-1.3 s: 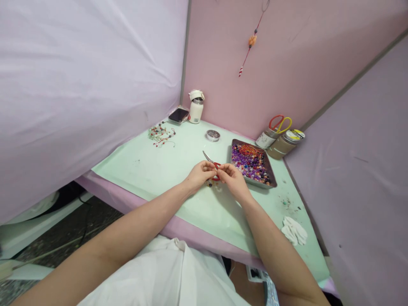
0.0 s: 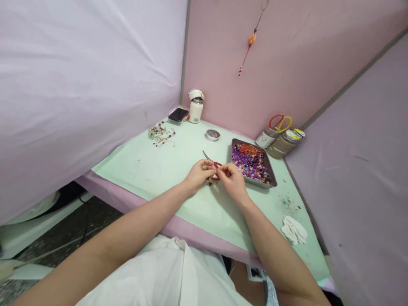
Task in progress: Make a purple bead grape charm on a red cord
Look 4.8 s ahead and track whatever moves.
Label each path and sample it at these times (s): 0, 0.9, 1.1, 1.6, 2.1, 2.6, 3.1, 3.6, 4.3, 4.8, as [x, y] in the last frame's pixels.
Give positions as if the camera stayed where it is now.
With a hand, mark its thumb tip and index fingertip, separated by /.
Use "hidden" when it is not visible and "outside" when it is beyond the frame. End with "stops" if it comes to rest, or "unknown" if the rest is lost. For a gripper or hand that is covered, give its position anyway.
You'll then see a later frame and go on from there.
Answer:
left hand: [217, 171]/[212, 165] [217, 166]/[212, 164] [217, 167]/[212, 164] [218, 167]/[212, 165] [218, 168]/[213, 165] [219, 170]/[216, 166] [220, 169]/[215, 167] [219, 170]/[215, 167] [220, 170]/[218, 173] [219, 167]/[218, 170]

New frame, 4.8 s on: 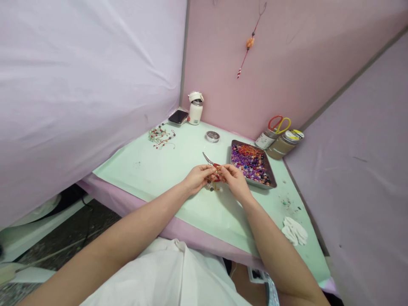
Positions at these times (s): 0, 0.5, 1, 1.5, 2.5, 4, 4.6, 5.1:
left hand: [219, 168]/[218, 171] [217, 167]/[216, 170] [216, 166]/[215, 170] [219, 171]/[217, 172] [219, 170]/[217, 175] [217, 167]/[212, 168] [216, 174]/[212, 168] [213, 177]/[213, 170]

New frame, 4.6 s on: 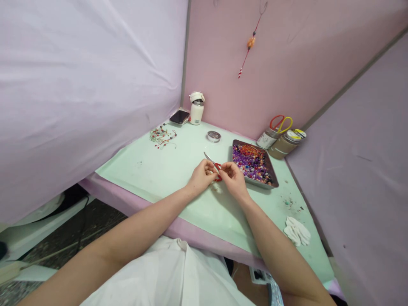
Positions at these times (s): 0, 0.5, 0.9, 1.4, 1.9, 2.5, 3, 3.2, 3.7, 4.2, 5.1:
right hand: [220, 170]/[222, 168] [217, 172]/[220, 177] [218, 169]/[220, 175] [217, 171]/[217, 175] [218, 171]/[217, 174] stops

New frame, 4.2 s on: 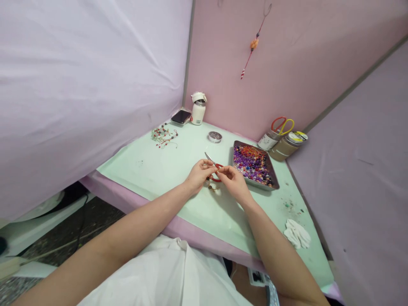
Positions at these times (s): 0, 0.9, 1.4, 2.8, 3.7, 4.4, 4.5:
left hand: [219, 167]/[212, 165] [220, 169]/[214, 166] [219, 168]/[213, 165] [219, 168]/[216, 167] [218, 171]/[218, 170] stops

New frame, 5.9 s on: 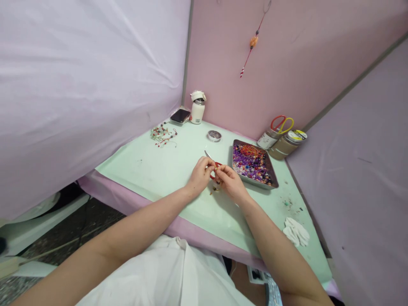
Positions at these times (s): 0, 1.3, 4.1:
beaded bracelet strand: [214, 184] [224, 185] [224, 152]
left hand: [212, 167]/[214, 168] [213, 164]/[215, 166] [222, 149]/[223, 151]
right hand: [217, 170]/[218, 173] [219, 168]/[220, 173] [151, 180]/[151, 189]

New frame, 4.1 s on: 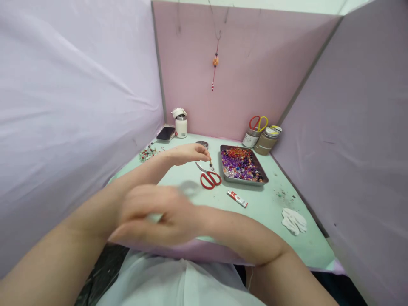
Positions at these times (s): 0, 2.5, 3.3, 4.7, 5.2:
left hand: [208, 161]/[210, 162] [192, 158]/[195, 153] [187, 168]/[190, 170] [192, 159]/[191, 157] [197, 161]/[194, 160]
right hand: [143, 212]/[145, 220] [207, 177]/[205, 178] [205, 182]/[205, 177] [204, 168]/[202, 166] [198, 164]/[197, 164]

